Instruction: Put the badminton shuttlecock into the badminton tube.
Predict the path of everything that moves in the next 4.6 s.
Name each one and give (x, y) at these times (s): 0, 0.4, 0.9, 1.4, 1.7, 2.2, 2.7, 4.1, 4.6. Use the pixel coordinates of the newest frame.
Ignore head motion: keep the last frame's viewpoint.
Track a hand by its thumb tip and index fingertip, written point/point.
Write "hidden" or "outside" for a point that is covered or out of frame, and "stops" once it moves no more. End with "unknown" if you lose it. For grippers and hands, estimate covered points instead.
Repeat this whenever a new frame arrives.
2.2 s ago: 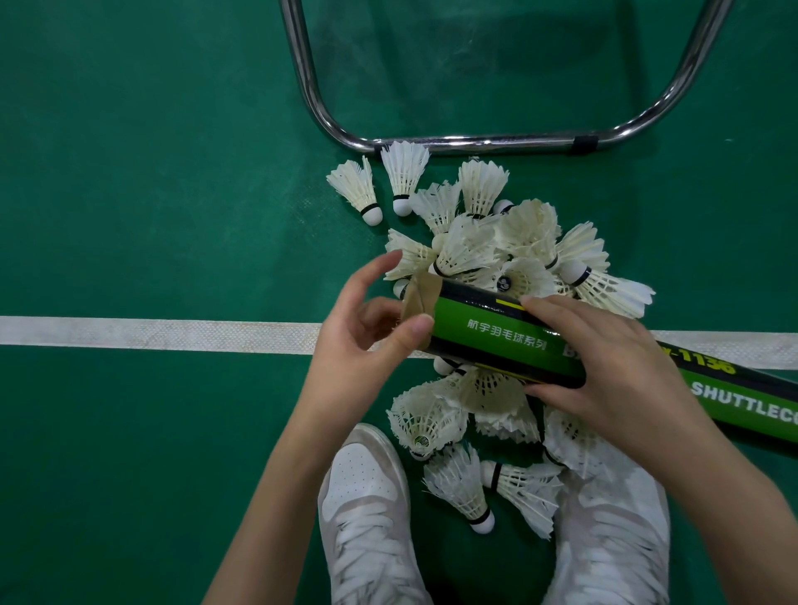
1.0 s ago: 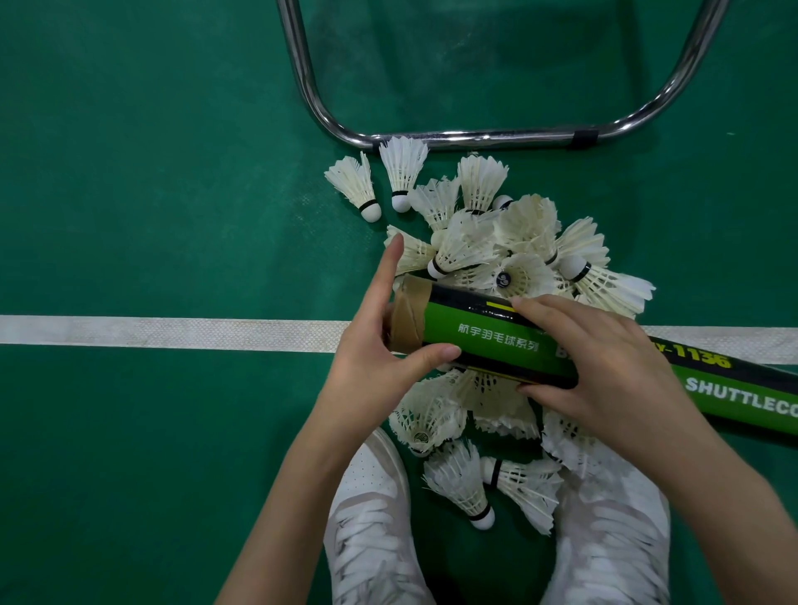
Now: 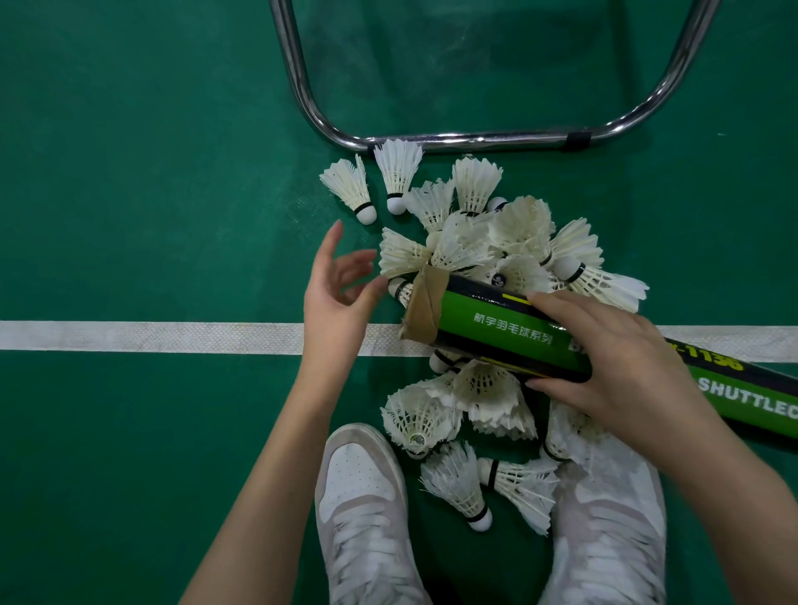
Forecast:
green and black shuttlecock tube with taped rim: (605, 353) (608, 353) (609, 353) (604, 352) (603, 351) (599, 354) (595, 356) (604, 333) outside
white feather shuttlecock: (404, 253) (407, 251) (384, 258) (381, 269) (403, 278) (403, 306) hidden hidden hidden
left hand: (381, 277)/(340, 222) (399, 260)/(360, 210) (357, 261)/(314, 220) (356, 277)/(302, 214) (392, 295)/(360, 227) (452, 327)/(399, 238) (430, 325)/(399, 241) (445, 307)/(403, 203) outside
right hand: (527, 392)/(525, 296) (527, 392)/(527, 297) (528, 393)/(525, 298) (525, 390)/(525, 294) (525, 388)/(527, 291) (524, 398)/(520, 301) (523, 402)/(514, 303) (517, 376)/(512, 277) (613, 155)/outside

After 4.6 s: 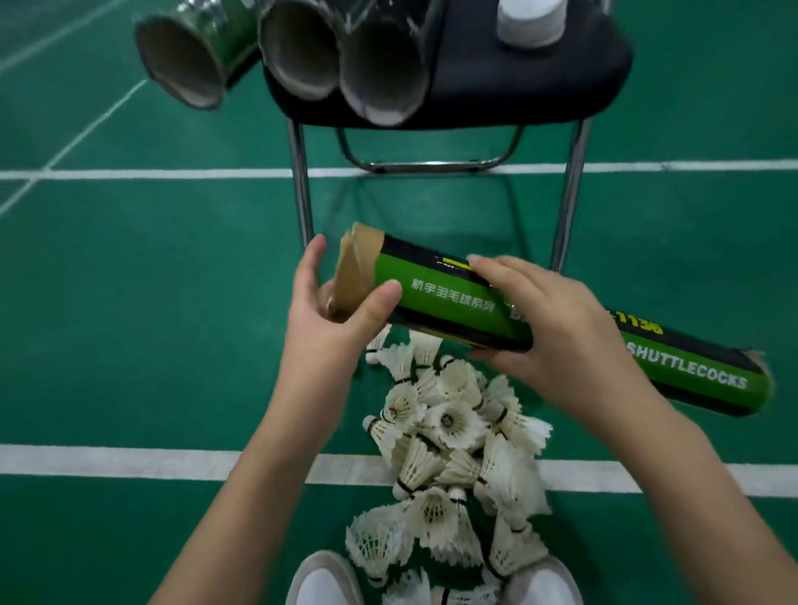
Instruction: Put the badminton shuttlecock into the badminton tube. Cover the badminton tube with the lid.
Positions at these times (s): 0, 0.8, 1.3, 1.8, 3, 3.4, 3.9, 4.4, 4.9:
green and black shuttlecock tube with taped rim: (549, 322) outside (515, 61) (509, 89) (541, 255) (523, 299) (557, 303) (561, 317) (536, 322)
white plastic tube lid: (531, 12) (531, 12) (524, 12) (523, 5) outside outside outside outside outside
left hand: (406, 289)/(332, 226) outside outside outside (634, 9)/outside (556, 84)/outside (619, 26)/outside (639, 10)/outside (615, 41)/outside
right hand: (470, 361)/(468, 257) (552, 13)/outside (513, 17)/outside (502, 25)/outside outside outside outside outside outside

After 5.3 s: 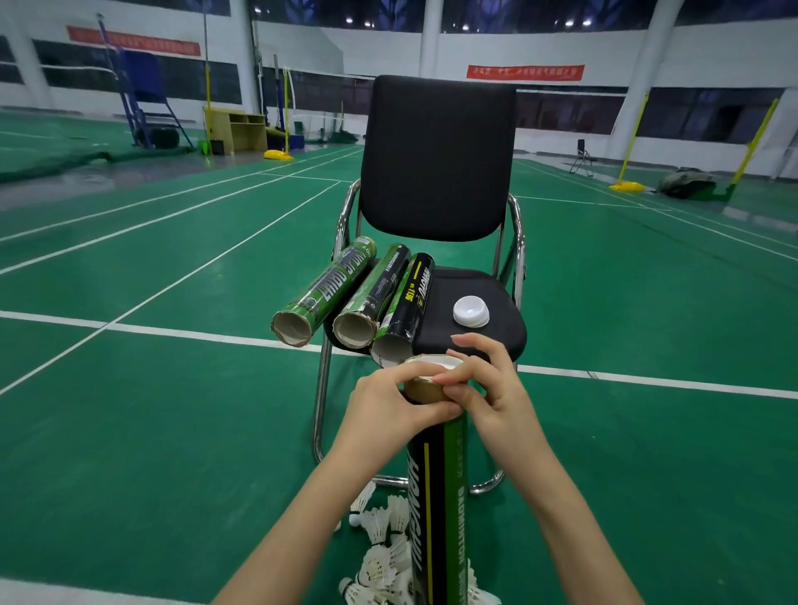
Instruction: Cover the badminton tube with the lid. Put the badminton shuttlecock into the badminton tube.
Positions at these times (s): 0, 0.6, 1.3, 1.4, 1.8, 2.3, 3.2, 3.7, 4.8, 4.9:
green and black shuttlecock tube with taped rim: (438, 489) (431, 481) (475, 355) (491, 339) (500, 271) (466, 289) (438, 297) (437, 295) (426, 294) (426, 294)
black and green shuttlecock tube: (405, 306) (405, 306) (405, 306) (405, 306) (405, 306) (413, 295) (405, 299) (407, 292) (501, 435) (497, 451)
white plastic tube lid: (433, 367) (448, 372) (547, 275) (576, 268) (556, 271) (482, 287) (436, 335) (436, 334) (421, 332) (421, 332)
left hand: (467, 410)/(460, 373) (474, 420)/(451, 327) (561, 346)/(548, 225) (580, 332)/(571, 210) (456, 339)/(456, 272) (421, 340)/(425, 320) (410, 375)/(406, 330) (398, 350)/(401, 313) (422, 435)/(420, 400) (417, 448)/(415, 417)
right hand: (447, 386)/(433, 390) (432, 391)/(453, 329) (517, 326)/(562, 197) (538, 324)/(577, 199) (520, 311)/(571, 225) (460, 310)/(484, 261) (429, 350)/(436, 310) (425, 361)/(440, 303) (462, 464)/(465, 405) (454, 477)/(458, 424)

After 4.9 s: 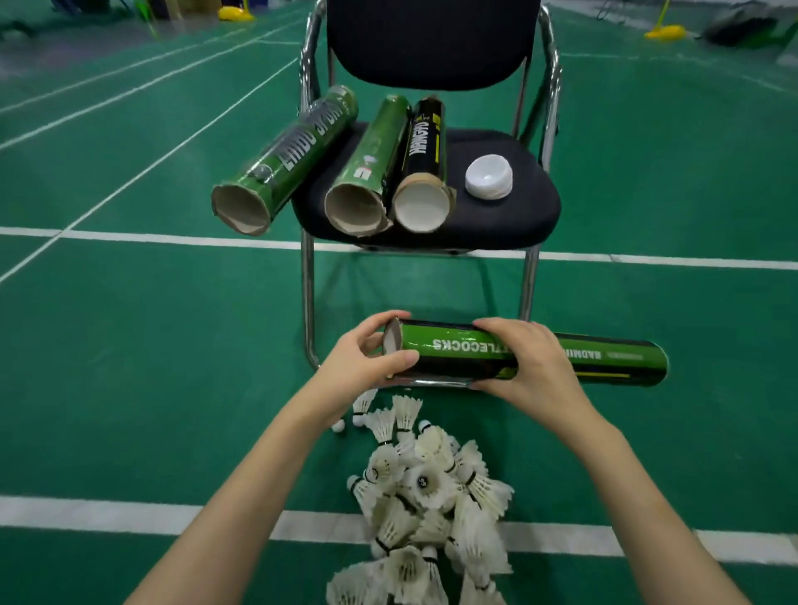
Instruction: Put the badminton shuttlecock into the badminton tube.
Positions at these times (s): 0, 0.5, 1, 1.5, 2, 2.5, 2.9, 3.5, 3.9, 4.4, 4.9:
black and green shuttlecock tube: (526, 354) (495, 437) (487, 490) (481, 504) (471, 501) (471, 506) (466, 505) (467, 507) (469, 509) (479, 511) (479, 513)
white feather shuttlecock: (384, 465) (384, 465) (384, 465) (375, 457) (374, 442) hidden hidden hidden hidden hidden hidden
left hand: (421, 356)/(418, 317) (405, 402)/(404, 383) (350, 478)/(381, 452) (369, 462)/(371, 445) (360, 436)/(347, 416) (390, 455)/(377, 428) (402, 474)/(391, 431) (403, 491)/(395, 431) (399, 487)/(386, 428) (398, 513)/(393, 455) (390, 517)/(395, 467)
right hand: (467, 384)/(473, 322) (449, 452)/(457, 396) (447, 487)/(457, 436) (444, 503)/(456, 451) (443, 506)/(450, 452) (438, 514)/(446, 458) (435, 514)/(442, 459) (435, 520)/(439, 463) (438, 519)/(445, 462) (451, 517)/(460, 463) (451, 518)/(459, 464)

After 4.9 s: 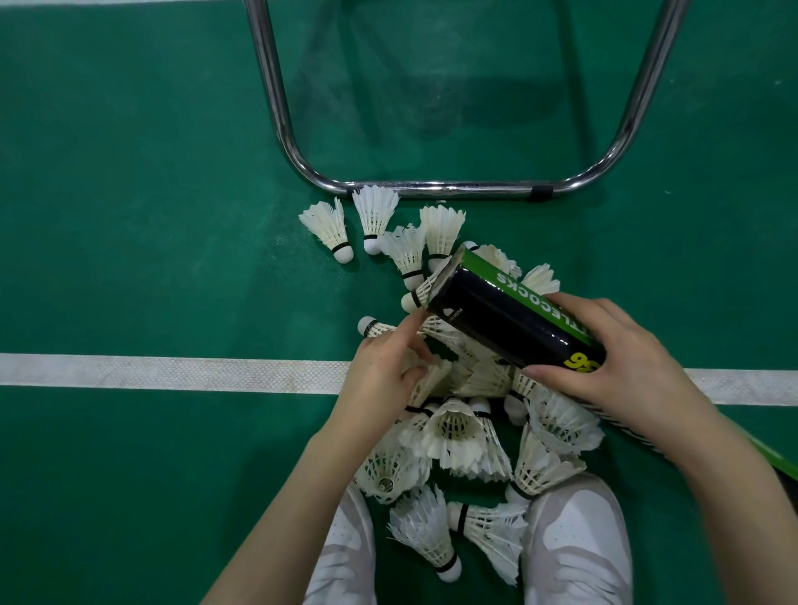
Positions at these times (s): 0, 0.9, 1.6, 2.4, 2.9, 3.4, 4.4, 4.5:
black and green shuttlecock tube: (617, 377) (607, 376) (600, 375) (595, 374) (595, 377) stops
white feather shuttlecock: (426, 383) (384, 270) hidden hidden hidden hidden hidden hidden
white feather shuttlecock: (377, 331) (377, 331) (377, 331) hidden hidden hidden (370, 321) (363, 318)
left hand: (425, 366)/(430, 304) (350, 262)/(317, 222) (419, 293)/(412, 257) (444, 323)/(435, 256) (457, 345)/(434, 252) (449, 337)/(427, 252) (396, 355)/(374, 298) (389, 351)/(362, 296)
right hand: (526, 371)/(536, 295) (515, 375)/(523, 295) (509, 380)/(514, 299) (505, 383)/(507, 302) (505, 388)/(505, 304) (504, 389)/(504, 302) (520, 376)/(528, 296) (512, 377)/(522, 297)

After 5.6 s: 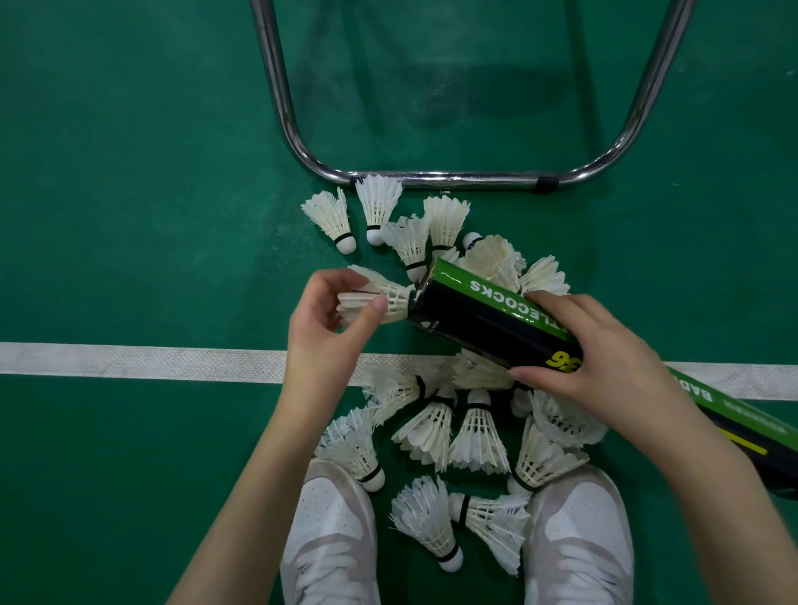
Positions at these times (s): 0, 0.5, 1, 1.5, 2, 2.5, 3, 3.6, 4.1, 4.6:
black and green shuttlecock tube: (601, 371) (592, 368) (592, 371) (590, 373) (589, 373) (585, 374) (595, 371) stops
white feather shuttlecock: (377, 297) (392, 300) (404, 307) hidden hidden hidden hidden hidden hidden hidden
white feather shuttlecock: (395, 392) (395, 392) (395, 392) (395, 392) (395, 392) (395, 392) (395, 392) (391, 357) (351, 289) (405, 291)
left hand: (386, 298)/(370, 282) (433, 320)/(403, 258) (453, 335)/(427, 259) (445, 336)/(431, 266) (447, 350)/(428, 262) (445, 350)/(423, 256) (397, 377)/(378, 324) (385, 356)/(373, 314) (327, 290)/(298, 252) (400, 312)/(383, 264)
right hand: (507, 371)/(521, 290) (500, 375)/(508, 294) (497, 381)/(505, 298) (496, 385)/(502, 299) (494, 387)/(500, 302) (491, 389)/(496, 301) (510, 382)/(511, 295) (509, 381)/(511, 296) (501, 383)/(509, 297) (498, 383)/(506, 298)

